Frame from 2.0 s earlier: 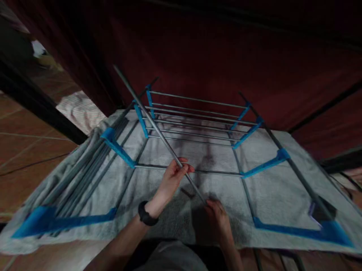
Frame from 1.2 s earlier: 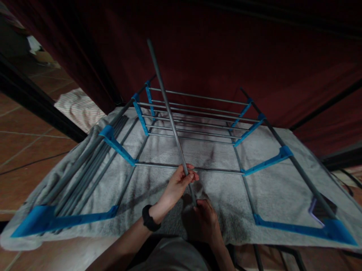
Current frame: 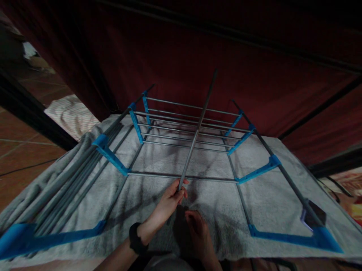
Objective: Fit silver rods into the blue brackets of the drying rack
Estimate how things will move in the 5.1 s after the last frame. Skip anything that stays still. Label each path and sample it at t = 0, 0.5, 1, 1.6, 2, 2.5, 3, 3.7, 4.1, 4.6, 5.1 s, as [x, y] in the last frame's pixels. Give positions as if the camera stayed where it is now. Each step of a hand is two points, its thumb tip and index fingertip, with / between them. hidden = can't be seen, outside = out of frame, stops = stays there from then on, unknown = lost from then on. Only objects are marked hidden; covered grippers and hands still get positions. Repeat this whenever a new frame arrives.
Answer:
silver metal rod: [194, 142] [199, 155] [193, 171] [192, 187] [190, 197] [186, 198] [186, 197] [188, 198] [188, 196] [190, 199] [191, 199]
left hand: [186, 190]/[188, 185] [176, 188]/[180, 187] [168, 191]/[171, 187] [164, 199]/[167, 196] [161, 201]/[166, 198] [157, 202]/[163, 198] [157, 200]/[155, 198] [158, 202]/[159, 198] [156, 201]/[158, 198] [151, 203]/[160, 198] [152, 204]/[162, 196]
right hand: [189, 219]/[185, 217] [189, 217]/[185, 217] [192, 216]/[187, 215] [212, 204]/[208, 201] [226, 200]/[225, 199] [243, 198]/[244, 199] [242, 199]/[243, 200] [242, 200]/[242, 202] [243, 200]/[243, 202] [242, 203]/[241, 202] [241, 205]/[241, 201]

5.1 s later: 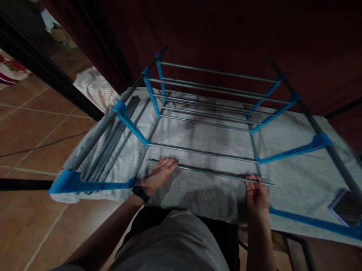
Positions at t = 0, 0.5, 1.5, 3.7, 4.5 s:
silver metal rod: [205, 171] [206, 171] [203, 169] [224, 157] [276, 155]
left hand: [169, 171]/[178, 166] [170, 169]/[178, 166] [157, 159]/[159, 157] [156, 159]/[157, 156] [206, 179]/[203, 176]
right hand: [257, 183]/[258, 180] [259, 182]/[259, 182] [260, 180]/[260, 183] [293, 154]/[289, 151] [250, 158]/[248, 156]

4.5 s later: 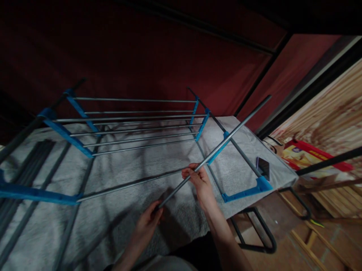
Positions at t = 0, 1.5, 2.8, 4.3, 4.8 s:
silver metal rod: [209, 157] [147, 182] [148, 193] [153, 199] [153, 199]
left hand: [166, 208]/[164, 204] [141, 191]/[143, 187] [122, 194]/[123, 203] [108, 213]/[109, 217] [108, 214]/[107, 219]
right hand: [190, 170]/[191, 168] [194, 192]/[190, 186] [206, 183]/[209, 178] [209, 182]/[212, 180] [208, 182]/[212, 180]

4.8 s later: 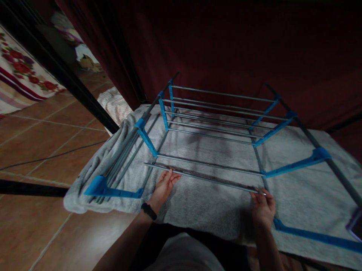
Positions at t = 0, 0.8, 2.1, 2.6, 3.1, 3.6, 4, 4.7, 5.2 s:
left hand: [173, 170]/[171, 174] [173, 170]/[173, 172] [148, 167]/[151, 166] [151, 169]/[153, 168] [164, 168]/[166, 168] [175, 168]/[175, 170] [185, 171]/[183, 172] [192, 176]/[190, 174] [196, 179]/[193, 176]
right hand: [260, 192]/[264, 193] [260, 194]/[264, 193] [264, 195]/[268, 195] [265, 196]/[268, 195] [267, 192]/[268, 194] [262, 189]/[262, 191] [259, 191]/[261, 189] [263, 193]/[265, 196] [265, 200]/[266, 197]

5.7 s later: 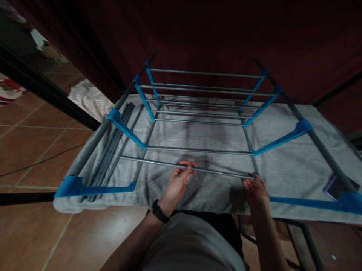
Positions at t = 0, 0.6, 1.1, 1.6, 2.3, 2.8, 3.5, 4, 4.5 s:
left hand: [192, 167]/[189, 165] [195, 163]/[192, 161] [191, 165]/[188, 162] [189, 166]/[186, 166] [188, 166]/[185, 168] [187, 165]/[185, 169] [189, 167]/[186, 169] [184, 165]/[184, 167] [176, 164]/[173, 165]
right hand: [255, 177]/[255, 176] [251, 178]/[253, 176] [249, 174]/[251, 177] [249, 174]/[251, 176] [245, 169]/[246, 176] [243, 172]/[245, 177] [244, 174]/[246, 176] [246, 175]/[248, 177] [247, 174]/[249, 178]

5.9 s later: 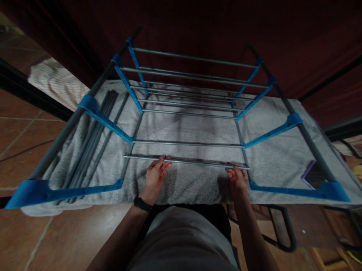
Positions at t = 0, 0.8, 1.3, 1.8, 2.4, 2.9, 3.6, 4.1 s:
silver metal rod: [187, 162] [188, 162] [188, 163] [188, 162] [188, 161] [188, 162] [185, 162] [175, 163]
left hand: [164, 158]/[162, 160] [134, 155]/[137, 154] [136, 157]/[136, 156] [149, 156]/[144, 156] [159, 158]/[154, 158] [138, 154]/[138, 155] [177, 162]/[172, 159] [186, 165]/[179, 162]
right hand: [235, 167]/[237, 167] [236, 167]/[239, 168] [235, 168]/[238, 166] [235, 168]/[238, 167] [235, 168]/[238, 167] [236, 167]/[238, 167] [235, 166]/[236, 166] [220, 166]/[223, 166]

